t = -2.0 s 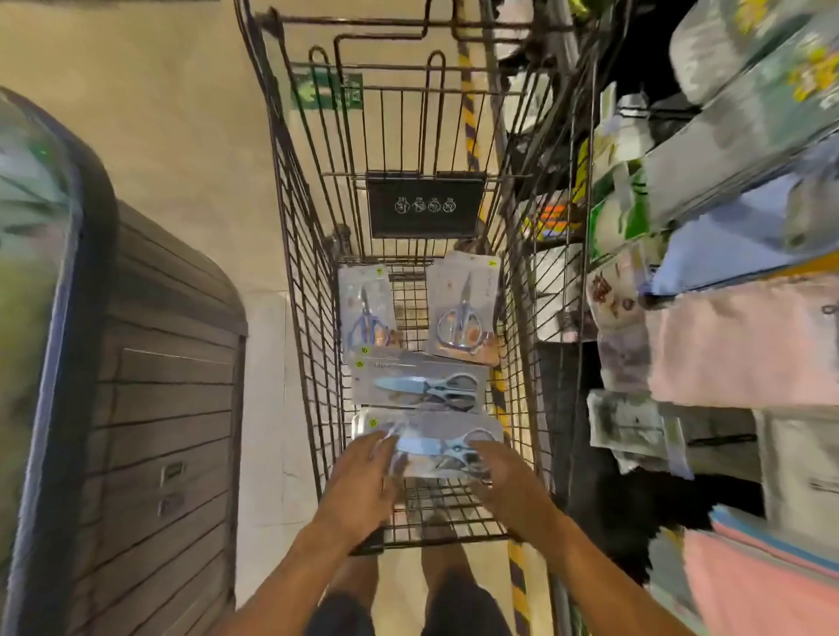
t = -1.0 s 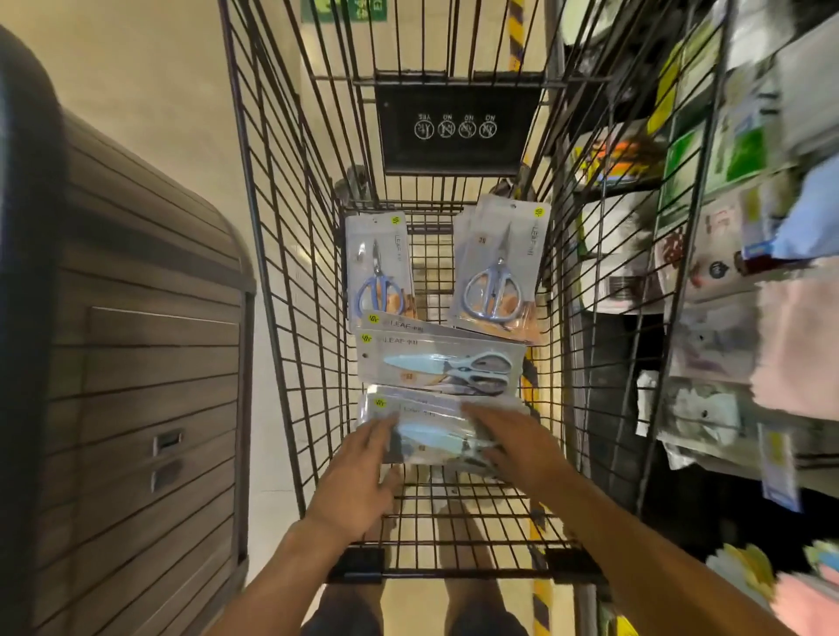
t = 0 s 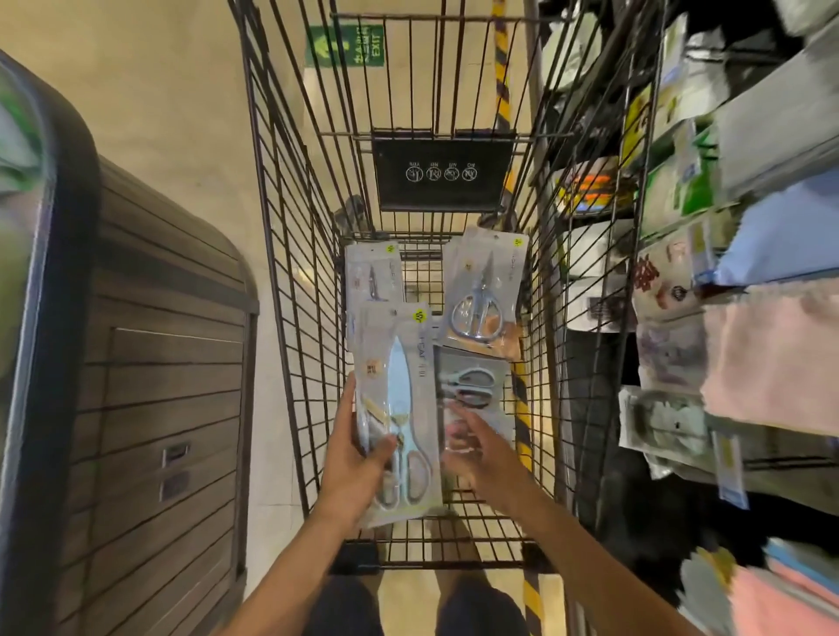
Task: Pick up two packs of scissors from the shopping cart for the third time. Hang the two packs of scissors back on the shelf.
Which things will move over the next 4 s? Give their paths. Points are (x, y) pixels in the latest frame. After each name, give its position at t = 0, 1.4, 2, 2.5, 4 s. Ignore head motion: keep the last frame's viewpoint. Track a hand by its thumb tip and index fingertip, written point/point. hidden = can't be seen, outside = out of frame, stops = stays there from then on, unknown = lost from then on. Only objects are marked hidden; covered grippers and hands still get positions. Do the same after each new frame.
pack of light blue scissors: (397, 412) (379, 403) (271, 408) hidden hidden
pack of dark blue scissors: (452, 435) (447, 435) (542, 417) outside hidden
left hand: (397, 438)/(359, 373) (376, 436)/(346, 366) (274, 449)/(45, 243) unknown
right hand: (442, 454)/(448, 403) (460, 447)/(449, 393) (559, 469)/(637, 345) unknown

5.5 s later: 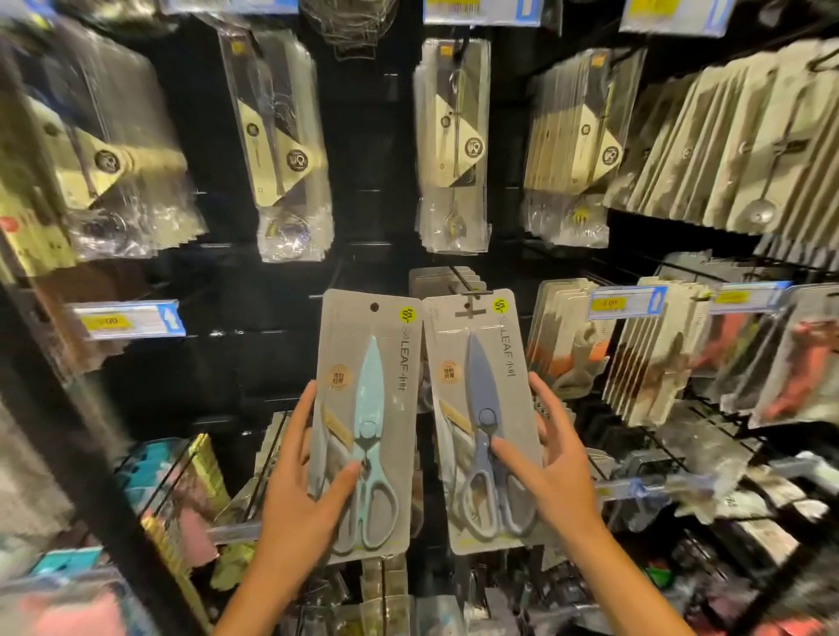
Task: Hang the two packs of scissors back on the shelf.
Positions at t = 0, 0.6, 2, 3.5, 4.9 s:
pack of light blue scissors: (368, 422) (375, 412) (381, 383) (466, 396) (455, 350)
pack of dark blue scissors: (484, 417) (484, 416) (454, 347) hidden hidden
left hand: (364, 460)/(316, 383) (370, 448)/(323, 376) (376, 424)/(328, 353) (466, 429)/(422, 352) (369, 518)/(373, 469)
right hand: (496, 442)/(529, 378) (495, 436)/(521, 378) (450, 399)/(462, 353) (491, 417)/(507, 360) (442, 507)/(425, 470)

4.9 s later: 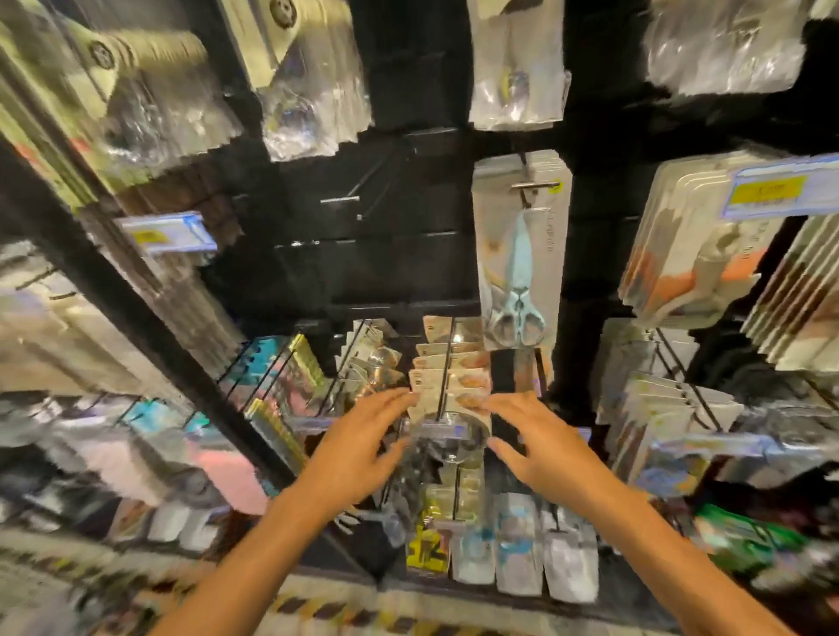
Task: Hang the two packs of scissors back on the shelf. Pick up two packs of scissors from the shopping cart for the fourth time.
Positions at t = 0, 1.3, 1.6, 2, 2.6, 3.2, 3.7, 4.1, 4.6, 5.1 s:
left hand: (410, 436)/(417, 389) outside outside outside outside outside outside outside outside outside
right hand: (488, 435)/(476, 395) outside outside outside outside outside outside outside outside outside

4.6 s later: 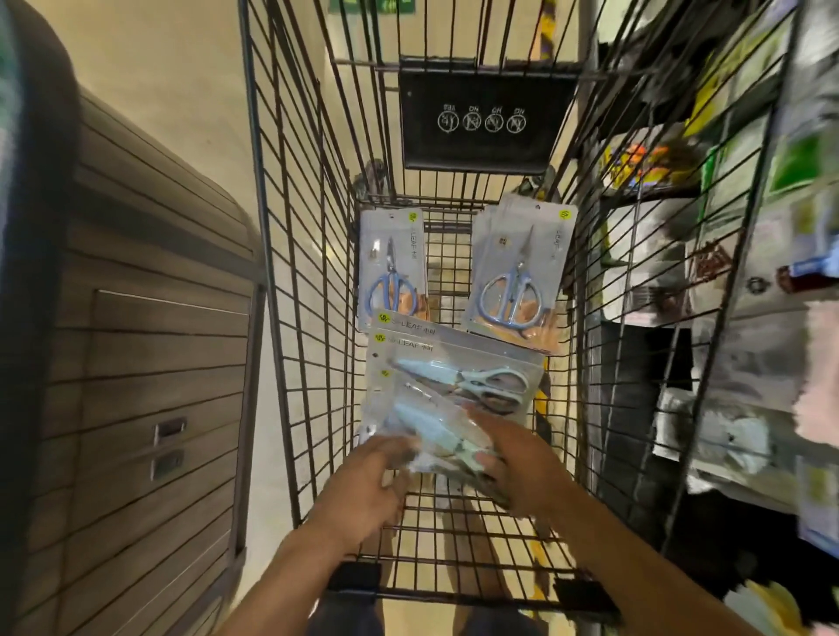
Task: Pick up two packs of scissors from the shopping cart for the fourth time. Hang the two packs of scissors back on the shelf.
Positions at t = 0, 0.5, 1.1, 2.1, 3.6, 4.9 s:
pack of light blue scissors: (439, 435) (446, 398) (386, 382) (374, 373) hidden hidden
pack of light blue scissors: (452, 374) (452, 374) (455, 368) (495, 377) hidden hidden
left hand: (410, 473)/(424, 444) (438, 427)/(401, 363) (396, 410)/(345, 347) (381, 419)/(312, 313) unknown
right hand: (479, 453)/(467, 401) (462, 433)/(475, 378) (466, 393)/(466, 346) (510, 400)/(534, 321) unknown

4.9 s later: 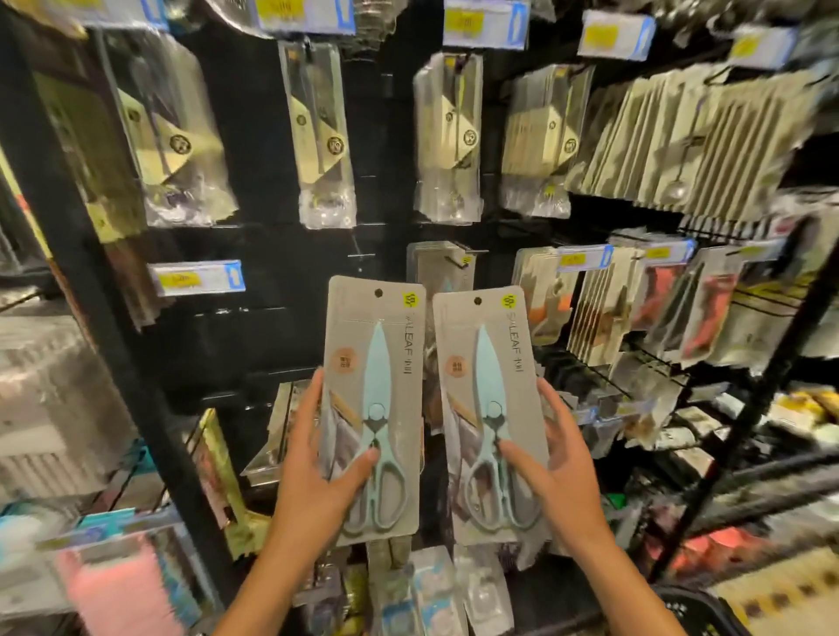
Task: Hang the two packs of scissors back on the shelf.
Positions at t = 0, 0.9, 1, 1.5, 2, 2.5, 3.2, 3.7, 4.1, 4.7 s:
pack of light blue scissors: (375, 409) (386, 360) (386, 360) (383, 343) (379, 339) (383, 340) (425, 369) (457, 363) (451, 361) (433, 327)
pack of light blue scissors: (490, 413) (545, 275) (544, 280) (510, 281) (491, 287) (519, 268) (519, 268) hidden hidden hidden
left hand: (380, 448)/(324, 369) (421, 369)/(373, 307) (420, 371)/(373, 308) (415, 356)/(368, 293) (411, 354)/(365, 293) (413, 359)/(368, 298) (459, 384)/(407, 313) (496, 371)/(443, 302) (489, 368)/(441, 304) (462, 348)/(425, 295)
right hand: (503, 444)/(538, 381) (496, 369)/(515, 323) (495, 370)/(513, 325) (469, 358)/(499, 316) (456, 343)/(483, 303) (457, 353)/(464, 319) (480, 371)/(481, 324) (507, 362)/(511, 318) (497, 360)/(503, 312) (461, 354)/(491, 295)

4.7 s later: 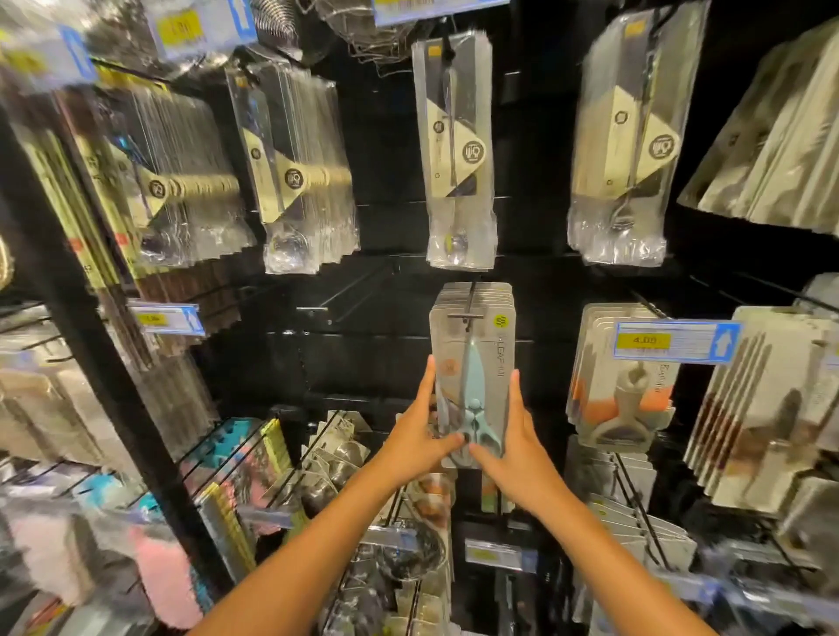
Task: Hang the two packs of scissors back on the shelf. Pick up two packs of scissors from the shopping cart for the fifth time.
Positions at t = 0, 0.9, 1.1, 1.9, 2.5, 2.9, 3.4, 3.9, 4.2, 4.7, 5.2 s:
left hand: (467, 436)/(429, 356) (174, 597)/(195, 537) outside outside outside outside outside outside outside outside outside
right hand: (467, 443)/(522, 369) (254, 577)/(245, 539) outside/(122, 615) outside outside outside outside outside outside outside outside

